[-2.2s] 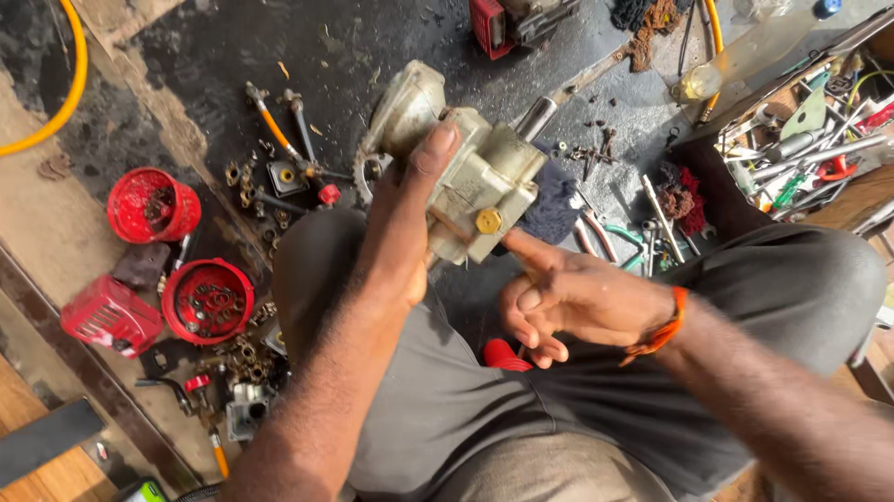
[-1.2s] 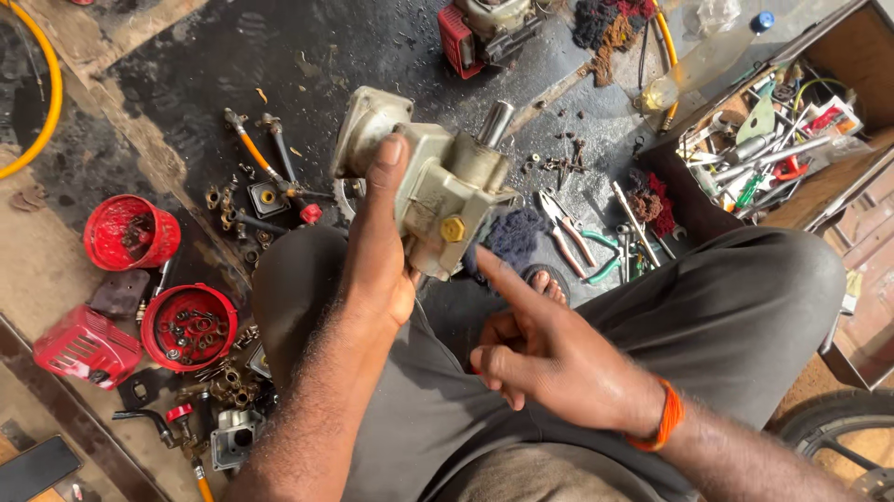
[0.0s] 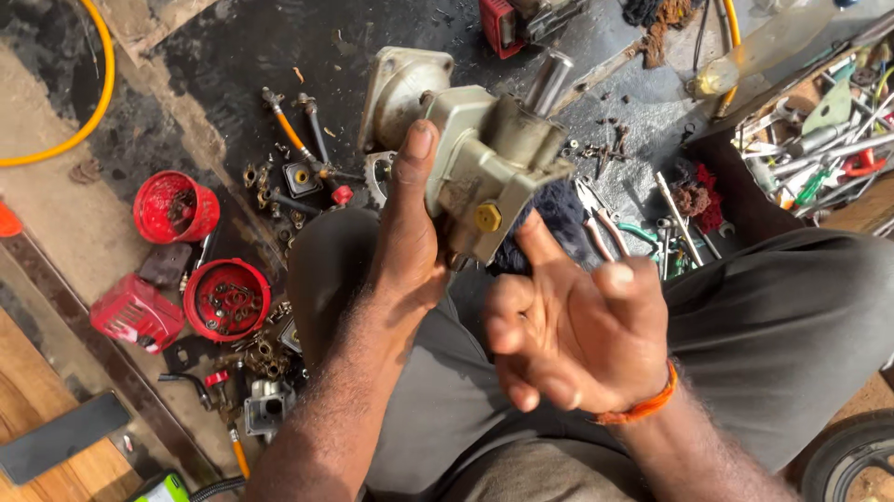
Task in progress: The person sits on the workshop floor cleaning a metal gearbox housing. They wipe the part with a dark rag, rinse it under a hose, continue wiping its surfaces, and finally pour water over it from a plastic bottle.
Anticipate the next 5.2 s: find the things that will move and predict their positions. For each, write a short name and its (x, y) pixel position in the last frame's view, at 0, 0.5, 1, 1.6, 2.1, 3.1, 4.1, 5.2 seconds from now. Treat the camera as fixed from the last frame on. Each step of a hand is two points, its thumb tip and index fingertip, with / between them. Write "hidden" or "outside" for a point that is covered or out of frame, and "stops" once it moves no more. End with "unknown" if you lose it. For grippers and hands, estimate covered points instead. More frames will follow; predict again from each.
silver metal gearbox housing: (475, 159) (457, 163) (472, 166) (459, 159) (463, 182) (473, 189) (496, 185) (479, 185)
dark navy rag: (550, 223) (527, 222) (539, 227) (557, 183) (609, 262) (670, 249) (541, 261) (488, 314)
left hand: (412, 134)/(472, 123) (406, 129)/(450, 130) (437, 137)/(461, 125) (417, 132)/(451, 136) (394, 130)/(475, 160) (406, 135)/(492, 169) (465, 156)/(497, 160) (435, 152)/(484, 158)
right hand: (596, 282)/(494, 201) (517, 301)/(488, 214) (519, 328)/(488, 233) (535, 252)/(556, 203) (638, 236)/(629, 228) (690, 229)/(710, 194) (548, 278)/(542, 224) (544, 315)/(516, 259)

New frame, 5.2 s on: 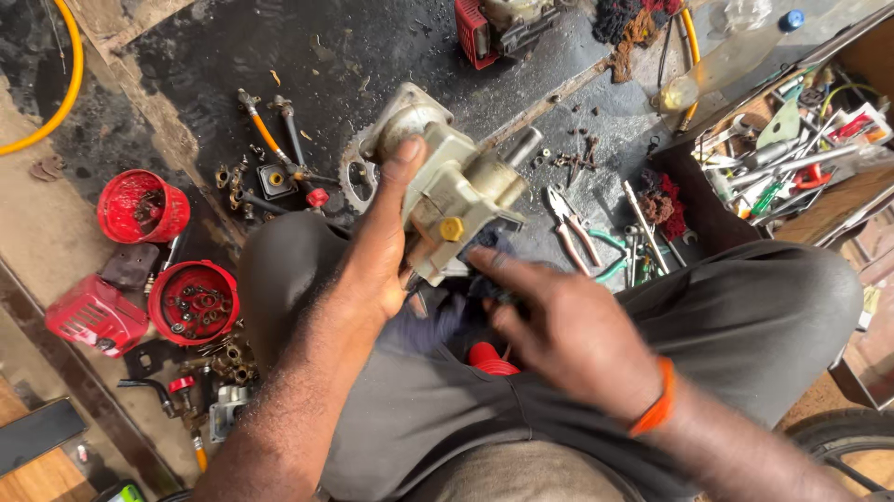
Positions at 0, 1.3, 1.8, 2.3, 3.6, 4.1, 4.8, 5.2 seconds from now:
silver metal gearbox housing: (447, 184) (439, 164) (455, 179) (461, 184) (442, 178) (433, 171) (463, 219) (475, 213)
dark navy rag: (454, 310) (469, 230) (482, 328) (486, 350) (520, 279) (612, 406) (536, 191) (548, 170)
left hand: (402, 149)/(454, 159) (380, 128)/(456, 141) (418, 159)/(456, 157) (418, 160)/(466, 162) (407, 150)/(422, 140) (417, 153)/(418, 130) (473, 204)/(467, 166) (506, 234)/(456, 180)
right hand: (508, 310)/(483, 256) (484, 246)/(496, 209) (466, 322)/(468, 262) (489, 308)/(471, 265) (525, 306)/(509, 248) (624, 413)/(607, 358) (526, 225)/(527, 191) (583, 205)/(575, 161)

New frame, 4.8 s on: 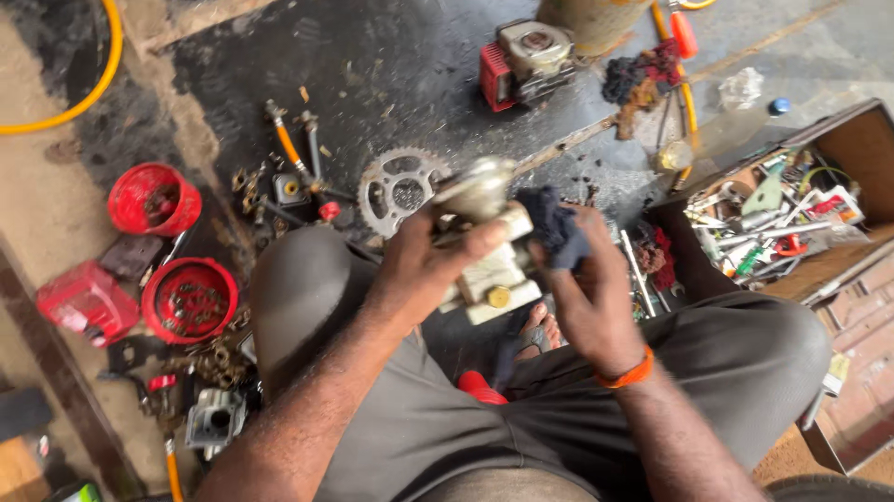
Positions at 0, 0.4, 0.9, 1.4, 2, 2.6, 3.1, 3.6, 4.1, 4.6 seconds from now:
silver metal gearbox housing: (486, 244) (495, 240) (517, 332) (536, 294) (539, 232) (518, 211) (529, 216) (518, 236) (534, 261) (509, 253)
dark navy rag: (553, 227) (568, 209) (518, 259) (665, 252) (611, 237) (500, 338) (553, 280) (614, 214) (617, 249) (621, 275)
left hand: (500, 231)/(492, 197) (524, 262)/(480, 208) (548, 334)/(516, 289) (542, 293)/(541, 263) (493, 189)/(559, 211) (450, 168)/(517, 167) (456, 171)/(521, 169) (452, 180)/(533, 188) (489, 211)/(546, 244) (462, 192)/(525, 213)
right hand: (541, 257)/(545, 226) (597, 244)/(593, 204) (546, 311)/(526, 282) (680, 248)/(676, 231) (618, 231)/(563, 225) (528, 289)/(531, 260) (547, 257)/(535, 242) (612, 218)/(612, 198) (618, 247)/(598, 236) (659, 268)/(647, 234)

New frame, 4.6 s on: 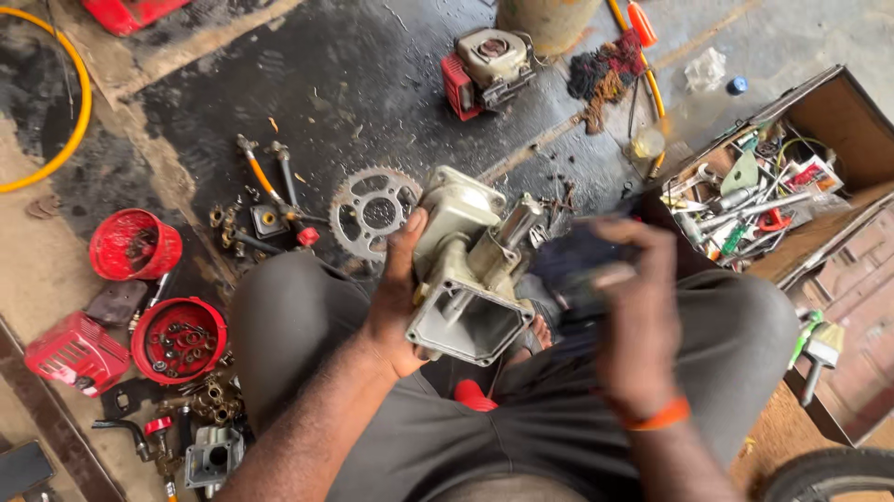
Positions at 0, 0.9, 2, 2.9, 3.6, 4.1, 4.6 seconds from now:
silver metal gearbox housing: (468, 265) (484, 289) (442, 279) (453, 257) (424, 253) (411, 252) (409, 268)
dark navy rag: (580, 276) (542, 292) (638, 251) (439, 314) (425, 298) (459, 294) (488, 296)
left hand: (411, 211)/(482, 223) (456, 235)/(497, 245) (401, 212)/(449, 227) (412, 203)/(467, 225) (379, 207)/(406, 199) (343, 200)/(408, 199) (323, 193)/(417, 199)
right hand: (614, 266)/(602, 232) (535, 286)/(549, 286) (663, 219)/(629, 217) (472, 339)/(440, 310) (455, 332)/(442, 280) (516, 336)/(495, 299) (516, 325)/(503, 299)

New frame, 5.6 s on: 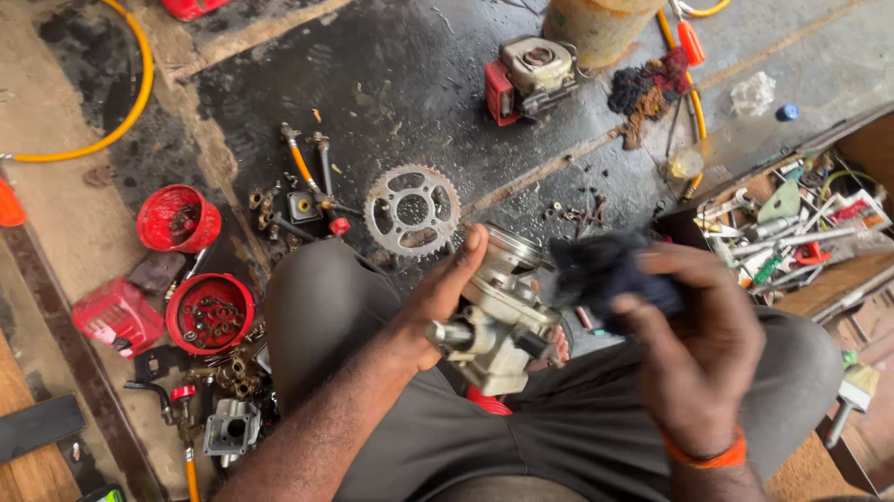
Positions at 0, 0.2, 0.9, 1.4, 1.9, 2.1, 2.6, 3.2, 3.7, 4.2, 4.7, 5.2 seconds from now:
silver metal gearbox housing: (496, 310) (491, 332) (505, 333) (506, 344) (504, 365) (506, 394) (485, 452) (491, 463) (488, 466) (491, 463) (492, 466) (496, 478)
dark navy rag: (612, 276) (511, 279) (569, 307) (560, 310) (652, 345) (607, 356) (575, 441) (571, 411) (584, 423) (575, 420) (573, 390) (585, 413)
left hand: (475, 234)/(519, 262) (484, 235)/(518, 257) (504, 261)/(534, 283) (529, 321)/(537, 282) (500, 374)/(552, 326) (504, 386)/(562, 324) (528, 397)/(566, 393) (524, 404)/(558, 399) (523, 396)/(556, 387) (531, 399)/(562, 402) (532, 395)/(558, 400) (534, 408)/(557, 412)
right hand: (596, 302)/(613, 265) (550, 338)/(520, 291) (556, 323)/(556, 291) (532, 335)/(525, 306) (708, 323)/(679, 291) (606, 406)/(618, 358) outside/(563, 462) (583, 465)/(581, 433) (591, 476)/(564, 409) (587, 449)/(590, 429) (597, 480)/(569, 433) (602, 491)/(580, 463)

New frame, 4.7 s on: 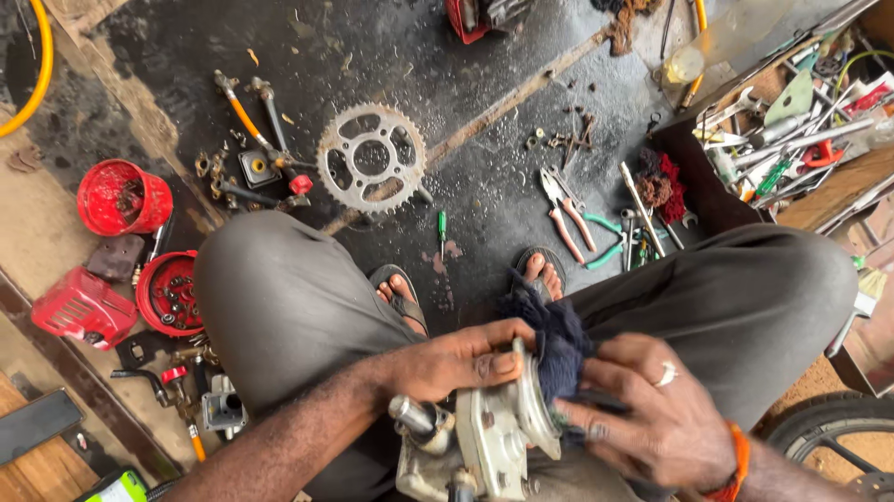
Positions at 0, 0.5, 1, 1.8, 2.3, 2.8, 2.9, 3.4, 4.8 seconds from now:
silver metal gearbox housing: (475, 435) (481, 445) (485, 438) (474, 424) (468, 426) (464, 334) (442, 280) (432, 230) (355, 162)
dark navy rag: (556, 349) (569, 372) (563, 362) (568, 379) (623, 332) (596, 343) (594, 358) (533, 252) (531, 262)
left hand: (512, 358)/(542, 357) (516, 371)/(543, 369) (526, 366)/(549, 367) (520, 337)/(547, 349) (477, 359)/(529, 363) (430, 244)/(485, 271) (391, 216)/(453, 233) (374, 198)/(413, 195) (244, 118)/(294, 112)
right hand: (586, 439)/(552, 399) (590, 451)/(566, 425) (597, 453)/(572, 415) (588, 425)/(558, 379) (675, 351)/(634, 323) (608, 404)/(620, 362) (613, 404)/(616, 354) (555, 272)/(579, 204) (539, 240)/(536, 223)

